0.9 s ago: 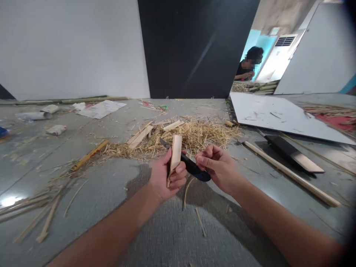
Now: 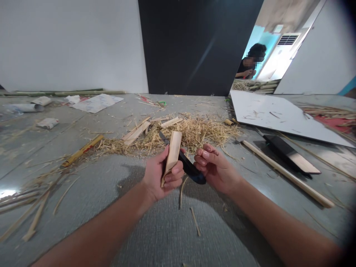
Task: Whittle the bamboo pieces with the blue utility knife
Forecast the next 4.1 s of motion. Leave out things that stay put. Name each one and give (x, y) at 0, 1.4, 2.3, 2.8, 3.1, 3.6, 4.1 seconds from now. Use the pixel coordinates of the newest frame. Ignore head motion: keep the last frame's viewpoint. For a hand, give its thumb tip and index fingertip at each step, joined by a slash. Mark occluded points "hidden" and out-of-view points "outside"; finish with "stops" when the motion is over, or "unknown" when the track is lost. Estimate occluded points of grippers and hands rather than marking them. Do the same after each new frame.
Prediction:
short flat bamboo piece: (173, 153) (170, 150) (202, 143) (203, 139) (204, 146) stops
blue and black utility knife: (187, 163) (200, 161) (184, 159) (166, 148) (186, 159) (194, 170) (195, 172)
left hand: (170, 148)/(184, 152) (171, 146)/(178, 142) (189, 158)/(187, 144) (177, 153)/(172, 131) (190, 166)/(194, 142) (197, 176)/(194, 154) (197, 178)/(199, 160)
right hand: (203, 154)/(209, 152) (198, 153)/(193, 145) (194, 161)/(188, 145) (202, 149)/(193, 147) (206, 152)/(203, 154) (206, 145)/(192, 147) (207, 146)/(190, 147)

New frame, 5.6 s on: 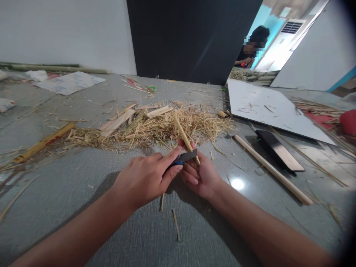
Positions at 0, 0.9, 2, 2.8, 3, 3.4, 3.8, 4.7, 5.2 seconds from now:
short flat bamboo piece: (186, 139) (186, 143) (186, 143) (181, 144) (180, 152) (182, 146) (180, 146) (182, 147) (180, 143)
blue and black utility knife: hidden (176, 165) (156, 148) (164, 151) (130, 129) (162, 154) (171, 164) (133, 132) (173, 168)
right hand: (190, 144)/(179, 144) (189, 146)/(186, 149) (190, 145)/(189, 151) (185, 148)/(188, 156) (184, 152)/(183, 157) (185, 146)/(187, 156) stops

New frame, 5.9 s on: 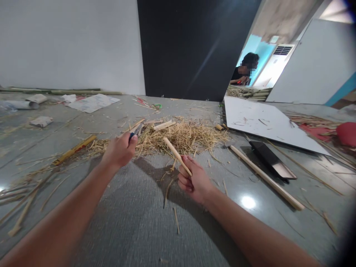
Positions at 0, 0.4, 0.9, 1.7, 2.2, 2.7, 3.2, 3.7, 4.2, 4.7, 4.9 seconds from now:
short flat bamboo piece: (177, 156) (183, 148) (182, 149) (179, 156) (181, 149) (180, 152) (179, 155) (180, 150) stops
blue and black utility knife: (131, 136) (173, 167) (173, 170) (155, 149) (168, 161) (171, 164) (133, 136) (175, 170) (172, 166) (157, 151) (175, 170)
left hand: (139, 139)/(137, 145) (177, 173)/(171, 172) (176, 174)/(170, 174) (156, 149)/(151, 153) (172, 165)/(166, 165) (175, 168)/(168, 166) (138, 138)/(136, 142) (178, 176)/(172, 173) (174, 171)/(169, 168) (160, 155)/(155, 157) (178, 176)/(171, 175)
right hand: (183, 156)/(185, 162) (188, 151)/(189, 155) (188, 150)/(188, 155) (183, 153)/(185, 160) (188, 150)/(186, 155) (184, 154)/(187, 158) (184, 155)/(185, 162) (184, 155)/(178, 156) (183, 157)/(181, 160) (185, 157)/(184, 163) (184, 157)/(187, 165)

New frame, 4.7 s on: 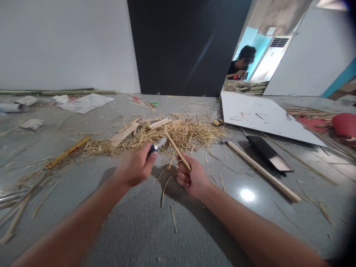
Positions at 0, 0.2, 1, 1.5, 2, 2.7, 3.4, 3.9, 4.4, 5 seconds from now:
blue and black utility knife: (152, 150) (171, 168) (165, 162) (170, 167) (133, 136) (159, 155) (169, 166) (170, 172) (169, 169) (169, 166)
left hand: (155, 154)/(151, 156) (174, 174)/(168, 173) (169, 165)/(163, 166) (170, 168)/(165, 168) (140, 141)/(138, 146) (165, 159)/(159, 161) (172, 168)/(166, 170) (175, 177)/(168, 180) (173, 174)/(166, 176) (172, 172)/(167, 172)

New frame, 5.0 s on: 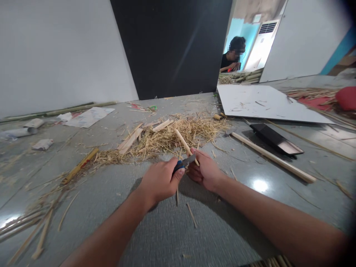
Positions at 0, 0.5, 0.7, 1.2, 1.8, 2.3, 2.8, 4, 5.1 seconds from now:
short flat bamboo piece: (187, 147) (186, 145) (186, 145) (187, 147) (187, 147) (188, 147) (186, 148) (186, 150) (177, 156)
blue and black utility knife: (179, 165) (182, 170) (181, 167) (179, 164) (150, 146) (180, 165) (179, 166) (156, 149) (142, 147)
left hand: (183, 170)/(177, 171) (185, 174)/(178, 178) (185, 172)/(178, 175) (182, 168)/(176, 168) (156, 148)/(152, 151) (184, 170)/(180, 166) (183, 172)/(177, 170) (161, 151)/(157, 155) (151, 146)/(146, 153)
right hand: (190, 148)/(193, 158) (190, 148)/(193, 158) (190, 148)/(194, 158) (190, 149)/(194, 157) (191, 151)/(192, 158) (189, 156)/(194, 161) (189, 154)/(192, 162) (188, 152)/(189, 162) (184, 156)/(188, 168)

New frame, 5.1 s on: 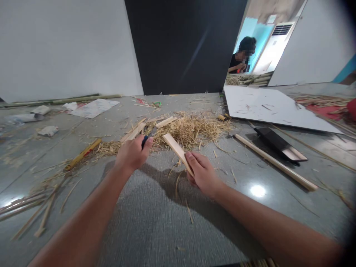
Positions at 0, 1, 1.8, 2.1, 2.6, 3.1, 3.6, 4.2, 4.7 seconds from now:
short flat bamboo piece: (179, 152) (186, 141) (184, 142) (181, 145) (184, 143) (183, 144) (183, 145) (186, 142) (182, 142)
blue and black utility knife: (145, 140) (175, 160) (167, 150) (134, 136) (175, 156) (177, 159) (168, 149) (167, 152) (175, 157)
left hand: (154, 140)/(148, 147) (181, 163)/(172, 164) (173, 149)/(164, 152) (143, 133)/(141, 140) (178, 160)/(176, 157) (182, 163)/(182, 155) (175, 152)/(169, 147) (174, 154)/(167, 154) (183, 160)/(173, 159)
right hand: (187, 152)/(189, 165) (195, 146)/(196, 159) (192, 147)/(196, 160) (190, 150)/(194, 163) (192, 148)/(193, 159) unknown

